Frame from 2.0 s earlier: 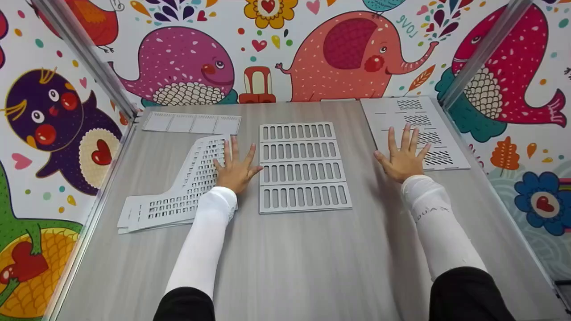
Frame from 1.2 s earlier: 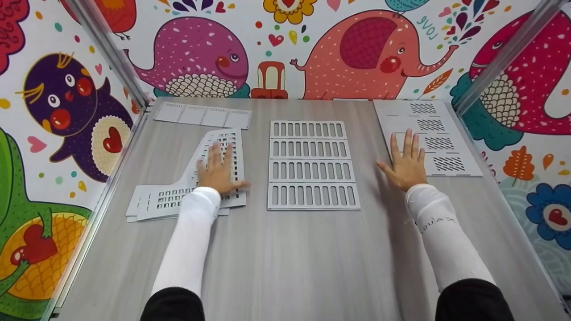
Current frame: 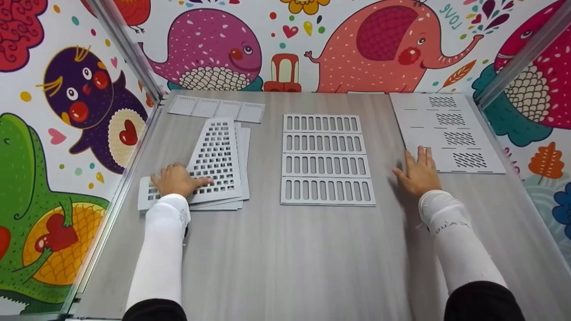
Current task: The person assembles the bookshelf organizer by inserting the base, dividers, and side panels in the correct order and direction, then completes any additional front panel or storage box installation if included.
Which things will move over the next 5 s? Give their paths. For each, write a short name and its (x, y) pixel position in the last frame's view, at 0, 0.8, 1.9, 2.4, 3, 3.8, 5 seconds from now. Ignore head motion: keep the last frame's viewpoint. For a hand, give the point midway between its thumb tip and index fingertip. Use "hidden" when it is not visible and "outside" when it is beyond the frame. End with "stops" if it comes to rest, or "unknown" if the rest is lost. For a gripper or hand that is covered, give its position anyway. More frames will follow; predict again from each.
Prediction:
gray L-shaped perforated divider: (214, 172) (226, 132) (333, 117) (376, 111) (382, 108) (388, 106) (392, 102)
left hand: (199, 181) (240, 135) (313, 183) (308, 181) unknown
right hand: (400, 164) (366, 149) unknown

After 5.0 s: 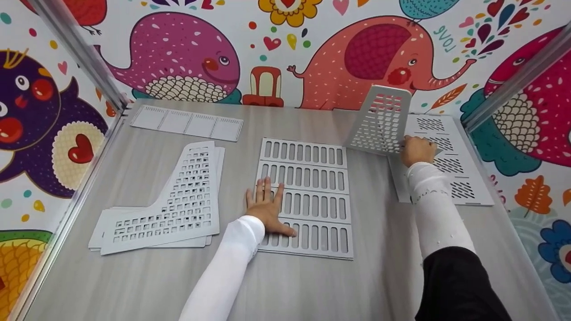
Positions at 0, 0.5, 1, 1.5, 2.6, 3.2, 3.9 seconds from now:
gray L-shaped perforated divider: (381, 127) (381, 124) (357, 119) (355, 111) hidden (328, 117) (315, 113)
right hand: (406, 147) (405, 145) (383, 138) (411, 139) unknown

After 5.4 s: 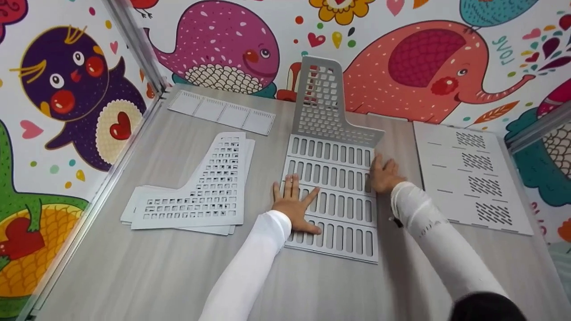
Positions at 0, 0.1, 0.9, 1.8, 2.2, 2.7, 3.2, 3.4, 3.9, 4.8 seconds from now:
gray L-shaped perforated divider: (212, 192) (212, 192) (212, 192) (205, 190) (208, 196) (186, 181) (291, 154) (317, 164) (408, 154) (419, 159)
left hand: (321, 213) (320, 212) (314, 209) (217, 172) (228, 191) (218, 167) (272, 162) (306, 169) (296, 204) (295, 206)

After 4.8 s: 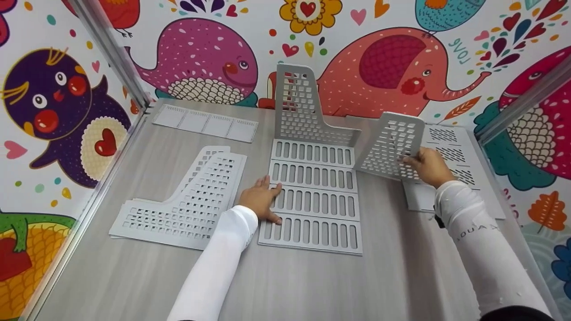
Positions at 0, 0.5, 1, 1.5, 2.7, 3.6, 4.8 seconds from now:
gray L-shaped perforated divider: (393, 153) (392, 144) (377, 144) (373, 143) (337, 137) (330, 135) (317, 132)
right hand: (402, 159) (409, 151) (393, 151) (389, 151) (377, 171) (370, 177) (361, 177)

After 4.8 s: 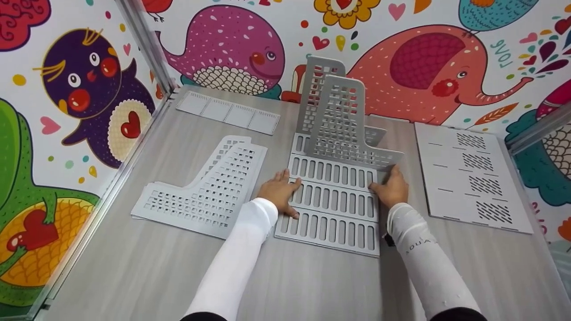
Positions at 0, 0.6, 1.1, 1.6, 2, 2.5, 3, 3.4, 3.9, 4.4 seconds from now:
gray L-shaped perforated divider: (341, 129) (327, 127) stops
gray L-shaped perforated divider: (217, 197) (217, 197) (217, 197) (217, 197) (217, 197) (216, 197) (201, 206) (217, 173) (287, 159) (380, 176)
left hand: (299, 202) (300, 202) (300, 201) (302, 202) (299, 199) (249, 183) (244, 203) (227, 162) (262, 156) (317, 194)

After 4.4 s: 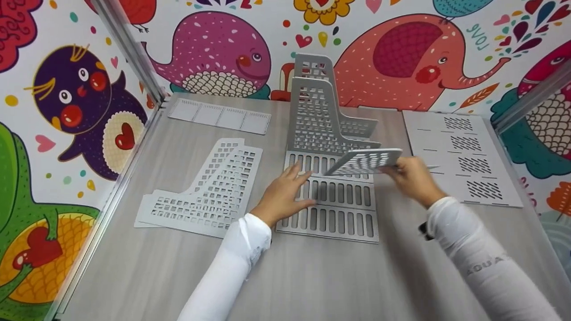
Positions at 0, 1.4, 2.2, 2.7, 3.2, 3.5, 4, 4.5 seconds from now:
gray L-shaped perforated divider: (370, 163) (421, 168) (417, 165) (416, 165) (408, 163) (407, 163) (396, 160) (387, 159)
left hand: (312, 186) (293, 201) (286, 197) stops
right hand: (376, 171) (428, 180) (425, 174) (423, 176) (414, 173) (414, 173) (405, 171) (397, 170)

